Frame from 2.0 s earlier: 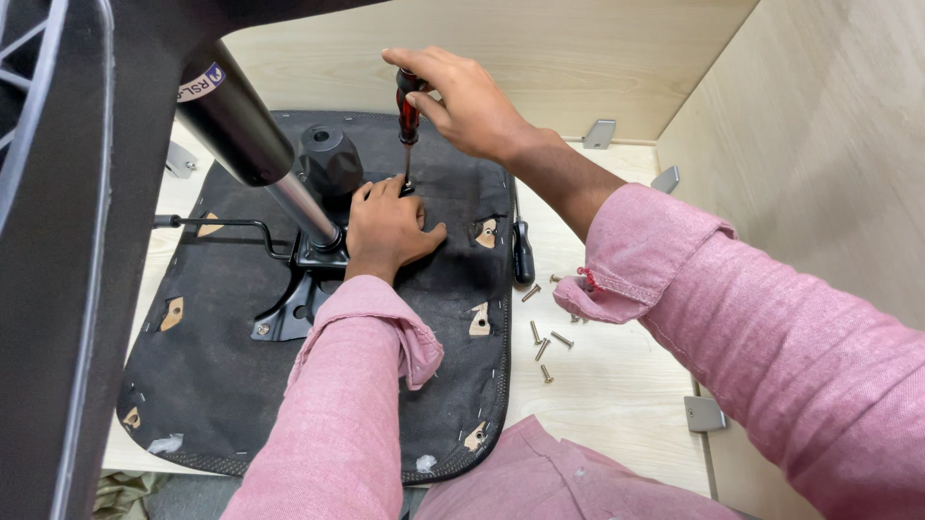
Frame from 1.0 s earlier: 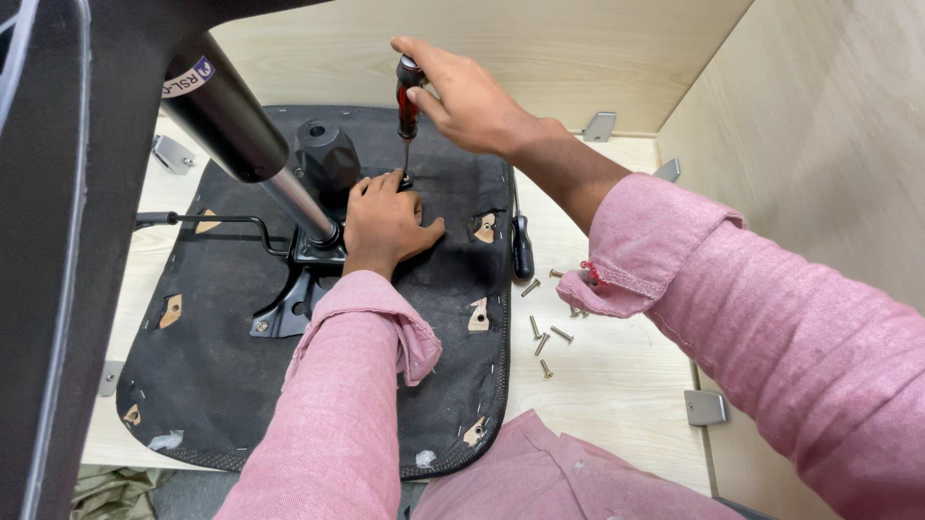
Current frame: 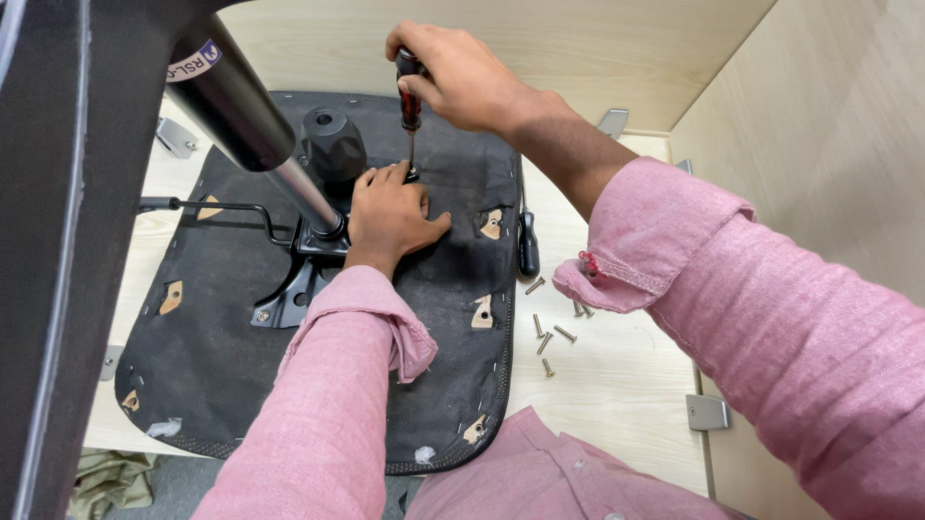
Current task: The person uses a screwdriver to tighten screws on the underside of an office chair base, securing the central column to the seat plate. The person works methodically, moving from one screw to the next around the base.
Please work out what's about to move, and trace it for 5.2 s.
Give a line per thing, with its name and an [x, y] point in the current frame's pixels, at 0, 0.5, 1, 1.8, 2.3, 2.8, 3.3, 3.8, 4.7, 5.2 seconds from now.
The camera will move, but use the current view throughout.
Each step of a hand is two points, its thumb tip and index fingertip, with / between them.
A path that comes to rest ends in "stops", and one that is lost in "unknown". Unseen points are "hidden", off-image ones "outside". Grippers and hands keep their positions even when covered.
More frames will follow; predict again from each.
right hand: [402, 79]/[397, 51] [399, 79]/[402, 52] [394, 75]/[401, 49] [409, 93]/[405, 63] [409, 108]/[405, 79] [429, 99]/[419, 67] [426, 106]/[414, 80] [427, 104]/[423, 79] [412, 93]/[403, 55] [420, 96]/[433, 66]

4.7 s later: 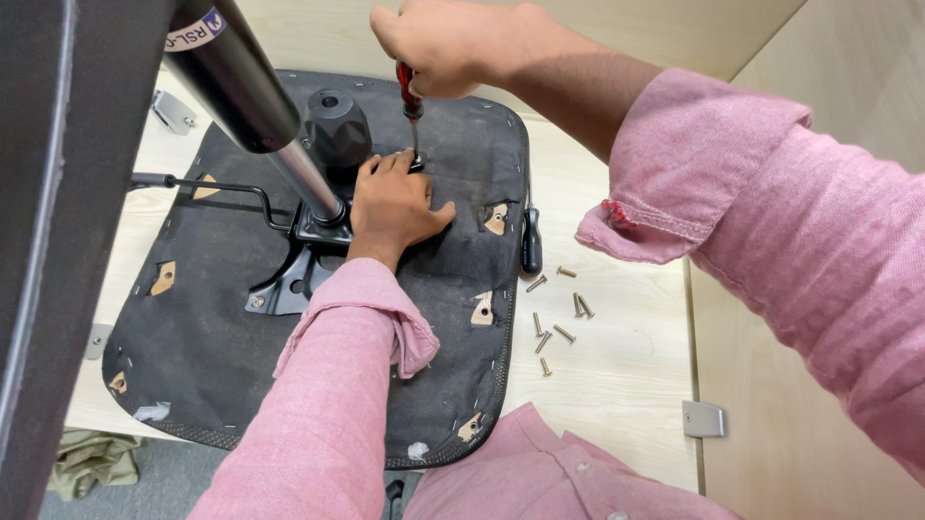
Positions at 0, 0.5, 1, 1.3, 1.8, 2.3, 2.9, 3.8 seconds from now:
red and black screwdriver: [412, 101] [427, 98] [432, 104] [422, 96] [429, 101] [421, 99] [407, 108] [417, 95]
right hand: [420, 80]/[412, 41] [429, 83]/[442, 53] [434, 83]/[424, 34] [402, 69]/[417, 62] [441, 90]/[431, 72] [429, 73]/[417, 66] [420, 80]/[373, 31] [417, 80]/[416, 61]

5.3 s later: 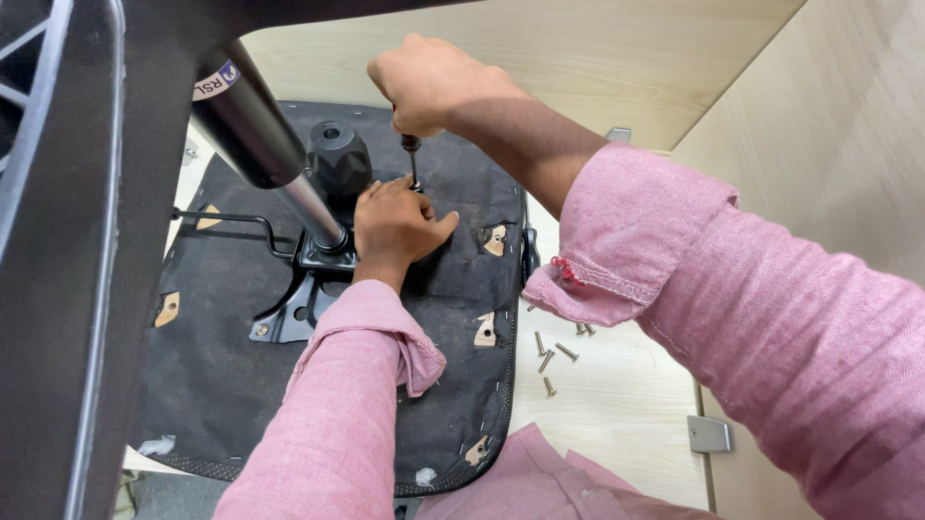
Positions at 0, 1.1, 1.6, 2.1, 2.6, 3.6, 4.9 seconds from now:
right hand: [414, 118]/[399, 97] [406, 125]/[413, 106] [412, 109]/[420, 96] [435, 144]/[429, 111] [406, 128]/[408, 110] [395, 132]/[388, 120] [416, 111]/[428, 96]

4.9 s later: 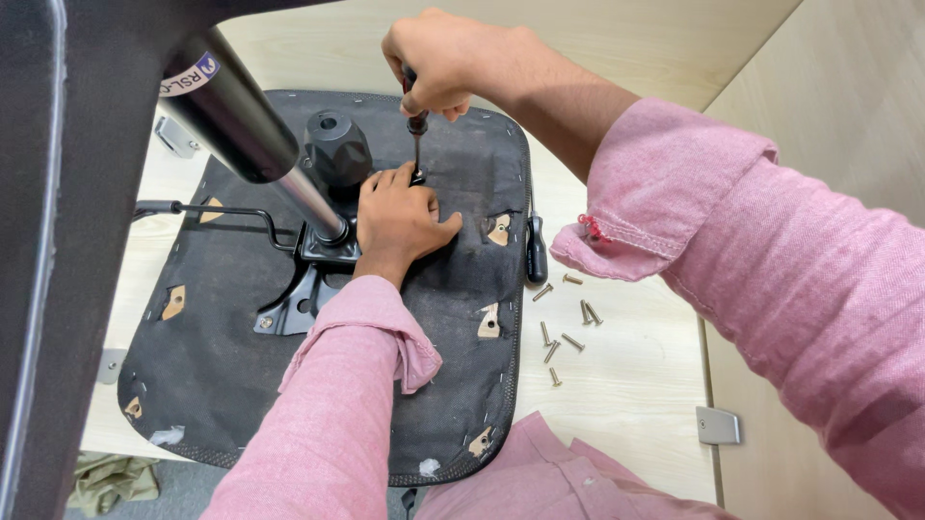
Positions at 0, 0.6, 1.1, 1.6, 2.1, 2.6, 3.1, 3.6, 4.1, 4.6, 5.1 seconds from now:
red and black screwdriver: [416, 118] [406, 132] [397, 137] [409, 117] [413, 122] [399, 128] [390, 133] [403, 119] [404, 118] [413, 118] [409, 125]
right hand: [412, 103]/[424, 87] [404, 100]/[394, 79] [421, 117]/[371, 74] [406, 109]/[415, 89] [420, 112]/[411, 93] [404, 115]/[403, 96] [380, 113]/[367, 85] [404, 105]/[400, 80] [402, 106]/[400, 84] [398, 99]/[423, 79] [402, 111]/[408, 75]

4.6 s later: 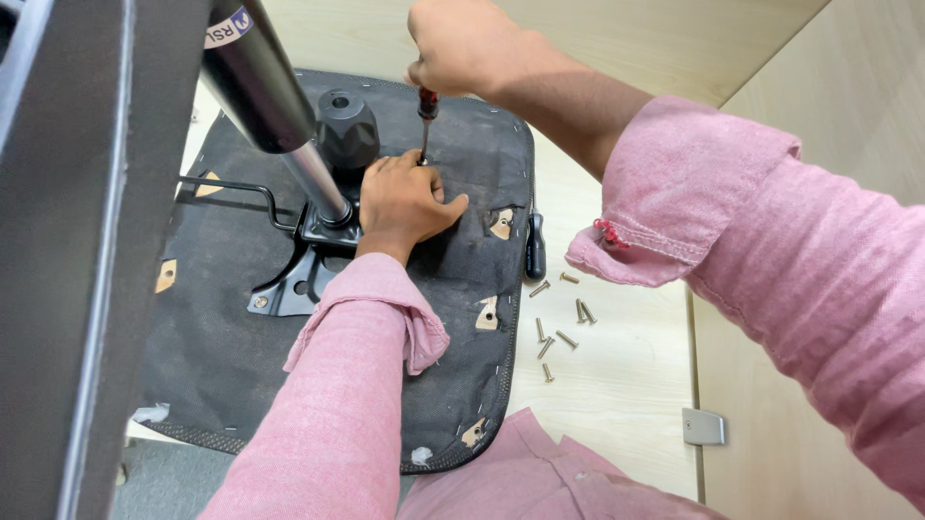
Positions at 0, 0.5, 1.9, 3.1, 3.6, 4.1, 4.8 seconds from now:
red and black screwdriver: [428, 103] [423, 109] [420, 102] [650, 201] [623, 261] [634, 272] [632, 272]
silver screw: [567, 339] [567, 339] [567, 339] [567, 339] [567, 339] [567, 339] [585, 344]
left hand: [460, 199]/[432, 201] [462, 198]/[435, 198] [462, 199]/[437, 193] [457, 221]/[440, 217] [556, 291]/[559, 279] [568, 362]/[577, 338] [585, 342]/[580, 337]
right hand: [414, 81]/[440, 63] [418, 93]/[426, 58] [407, 68]/[425, 53] [652, 233]/[634, 230] [599, 310]/[608, 309] [610, 316]/[619, 321] [610, 313]/[620, 319]

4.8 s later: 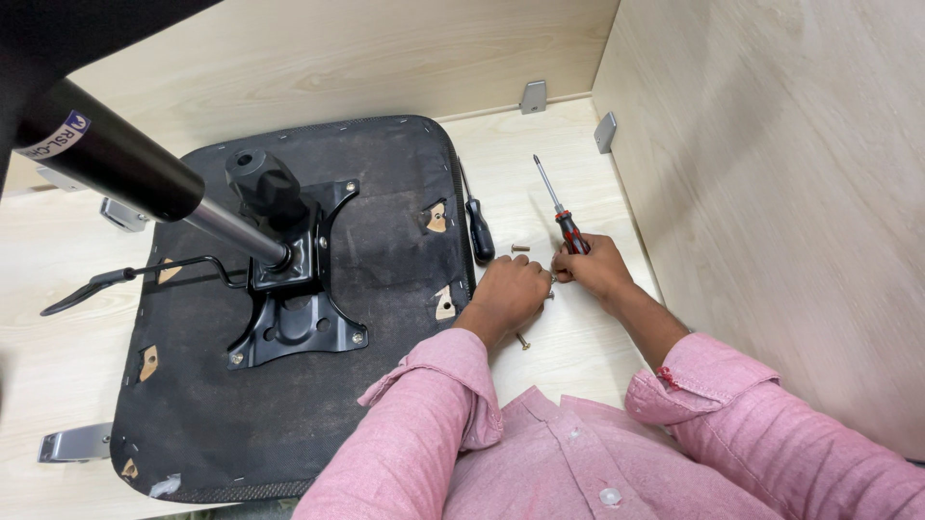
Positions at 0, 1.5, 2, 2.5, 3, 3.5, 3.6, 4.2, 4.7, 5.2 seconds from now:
red and black screwdriver: [562, 215] [441, 235] [364, 274] [279, 339] [315, 281] [296, 249] [304, 246] [314, 241] [310, 242] [309, 247]
black office chair: [296, 299] [301, 314] [302, 302] [309, 302] [344, 288] stops
silver screw: [549, 295] [424, 293] [292, 304] [158, 315] [207, 289] [225, 272] [222, 272] [199, 262] [180, 253] [222, 199]
left hand: [539, 292]/[534, 288] [421, 312]/[417, 288] [305, 359]/[305, 332] [146, 330]/[142, 310] [199, 292]/[207, 288] [214, 281]/[221, 279] [209, 275]/[217, 274] [215, 270]/[229, 269] [151, 247]/[163, 251] [204, 200]/[199, 184]
right hand: [554, 259]/[564, 261] [434, 292]/[443, 294] [350, 332]/[363, 330] [269, 389]/[282, 403] [291, 327]/[311, 327] [292, 294]/[308, 302] [295, 294]/[310, 301] [301, 289]/[315, 297] stops

